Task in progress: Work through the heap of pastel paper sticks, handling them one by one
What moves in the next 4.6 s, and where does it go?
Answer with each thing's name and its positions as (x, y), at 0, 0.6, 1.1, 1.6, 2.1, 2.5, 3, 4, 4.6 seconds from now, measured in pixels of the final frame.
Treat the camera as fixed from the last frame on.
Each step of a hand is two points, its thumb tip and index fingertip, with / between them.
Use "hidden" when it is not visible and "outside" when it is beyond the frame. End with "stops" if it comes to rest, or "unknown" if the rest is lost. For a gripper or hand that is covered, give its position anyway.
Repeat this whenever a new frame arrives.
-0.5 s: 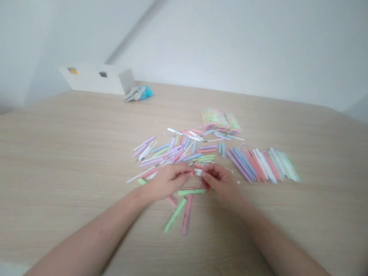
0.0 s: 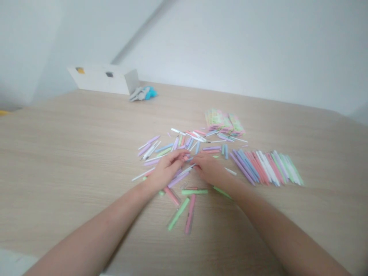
pink pen barrel: (182, 159) (182, 160) (182, 163) (184, 168) (187, 172) (189, 175) (189, 175) (189, 174) (192, 170)
white pen refill: hidden hidden (203, 161) (205, 167) (204, 172) (206, 175) (204, 175) (207, 172) (213, 169)
left hand: (186, 159)/(190, 154) (185, 158)/(190, 154) (188, 162)/(193, 159) (191, 168)/(196, 166) (194, 174)/(201, 170) (197, 178)/(202, 175) (196, 179)/(201, 177) (195, 177)/(198, 173) (197, 177)/(197, 170)
right hand: (196, 166)/(191, 167) (195, 166)/(193, 166) (213, 167)/(210, 167) (217, 170)/(215, 169) (214, 173)/(211, 172) (213, 176)/(214, 177) (209, 176)/(208, 175) (214, 172)/(214, 171) (220, 170)/(221, 169)

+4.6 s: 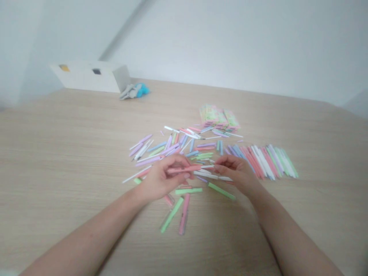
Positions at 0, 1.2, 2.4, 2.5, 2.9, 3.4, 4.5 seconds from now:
pink pen barrel: (185, 169) (185, 169) (187, 176) (186, 178) (178, 167) (177, 165) (163, 151)
white pen refill: (207, 167) (208, 168) (211, 168) (206, 170) (197, 157) (196, 154) (177, 134)
left hand: (190, 176)/(190, 169) (189, 170)/(193, 166) (193, 179)/(199, 175) (194, 180)/(201, 176) (187, 167)/(191, 163) (187, 163)/(188, 160) (170, 147)/(172, 144)
right hand: (214, 167)/(216, 166) (215, 169)/(216, 171) (207, 171)/(203, 168) (204, 173)/(200, 170) (219, 158)/(215, 156) (207, 167)/(206, 167) (186, 184)/(183, 188)

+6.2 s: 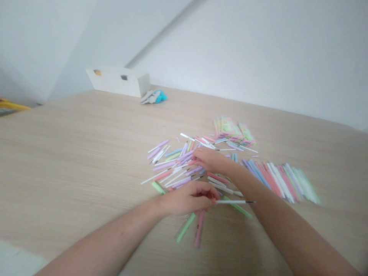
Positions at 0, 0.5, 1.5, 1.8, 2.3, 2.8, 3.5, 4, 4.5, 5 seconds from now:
pink pen barrel: (207, 202) (205, 202) (198, 187) (198, 187) (198, 187) (202, 189) (204, 189) (204, 189) (205, 189) (207, 188)
white pen refill: (235, 202) (233, 202) (220, 184) (220, 184) (220, 184) (218, 188) hidden hidden hidden hidden
pink tapered pen front section: hidden (215, 158) (255, 176) (252, 178) (249, 179) (234, 185) (227, 189) (227, 188) (230, 189) (235, 185)
left hand: (212, 206)/(218, 206) (211, 205)/(217, 206) (206, 189)/(209, 190) (205, 188)/(208, 190) (205, 189)/(209, 190) (213, 194)/(216, 193) (211, 193)/(216, 192) (210, 192)/(215, 191) (215, 194)/(210, 192) (214, 194)/(217, 191)
right hand: (194, 162)/(195, 163) (213, 160)/(214, 159) (257, 175)/(257, 175) (253, 177)/(252, 176) (248, 179)/(248, 178) (234, 187)/(234, 185) (224, 191)/(225, 191) (222, 191)/(224, 191) (218, 191)/(215, 189) (224, 186)/(218, 186)

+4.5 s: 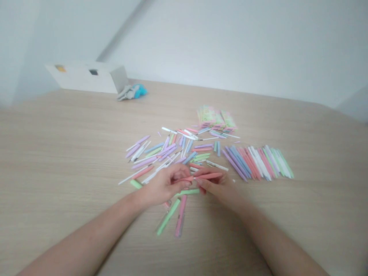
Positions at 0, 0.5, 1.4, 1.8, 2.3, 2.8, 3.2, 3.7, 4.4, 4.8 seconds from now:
pink pen barrel: (184, 180) (186, 178) (182, 176) (182, 175) (185, 174) (186, 174) (191, 174) (196, 172) (208, 166) (208, 167)
pink tapered pen front section: (208, 176) (212, 172) (212, 163) (198, 172) (202, 176) (206, 175) (209, 173) (223, 165) (238, 157) (237, 157)
left hand: (193, 183)/(189, 182) (192, 183)/(196, 180) (189, 174)/(193, 165) (181, 163)/(179, 163) (181, 165)/(182, 164) (182, 166)/(184, 167) (184, 170)/(186, 171) (187, 172)/(193, 177) (187, 177)/(195, 175) (187, 177)/(195, 174)
right hand: (196, 180)/(195, 178) (201, 174)/(197, 175) (206, 163)/(209, 177) (194, 180)/(195, 184) (190, 188)/(190, 190) (195, 183)/(193, 188) (200, 177)/(200, 179) (208, 168)/(204, 166) (223, 159)/(219, 158) (222, 160)/(217, 159)

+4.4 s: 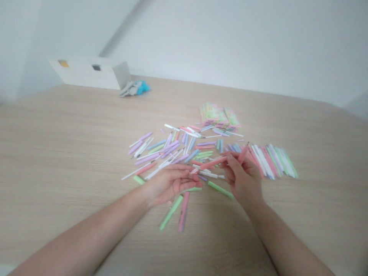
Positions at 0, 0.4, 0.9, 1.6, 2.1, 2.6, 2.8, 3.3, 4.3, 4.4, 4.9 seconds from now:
pink pen barrel: (212, 163) (212, 164) (211, 168) (208, 168) (208, 170) (202, 173) (219, 172) (212, 200) (220, 197) stops
pink tapered pen front section: (243, 155) (242, 155) (241, 167) (234, 157) (235, 169) (224, 169) (243, 154) (210, 173) (224, 170) (224, 171) (223, 174)
right hand: (228, 156)/(223, 155) (227, 157)/(222, 157) (222, 167)/(218, 161) (222, 160)/(218, 163) (218, 169)/(212, 164) (217, 169)/(213, 166) (229, 156)/(225, 164) (198, 177)/(197, 180) (210, 170)/(206, 173) (209, 171)/(206, 174) (208, 173)/(205, 174)

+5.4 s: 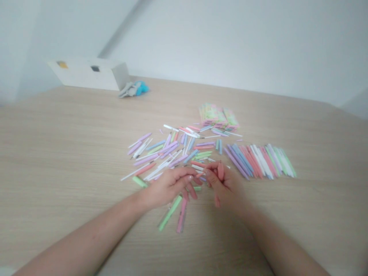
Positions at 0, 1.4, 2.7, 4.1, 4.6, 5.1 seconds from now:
pink pen barrel: (217, 197) (216, 199) (212, 202) hidden (247, 207) (217, 206)
pink tapered pen front section: (221, 171) (220, 169) (209, 173) (233, 176) (229, 174) (215, 169)
short pink pen cap: (185, 192) (188, 185) (185, 180) (181, 173) (182, 180) (185, 181)
left hand: (195, 178)/(200, 180) (194, 175)/(192, 173) (192, 169)/(191, 167) (187, 164)/(186, 159) (192, 171)/(191, 167) (193, 172)/(194, 171)
right hand: (207, 170)/(203, 174) (204, 172)/(201, 171) (199, 176)/(194, 178) (230, 180)/(232, 181) (220, 180)/(225, 189) (201, 177)/(199, 181)

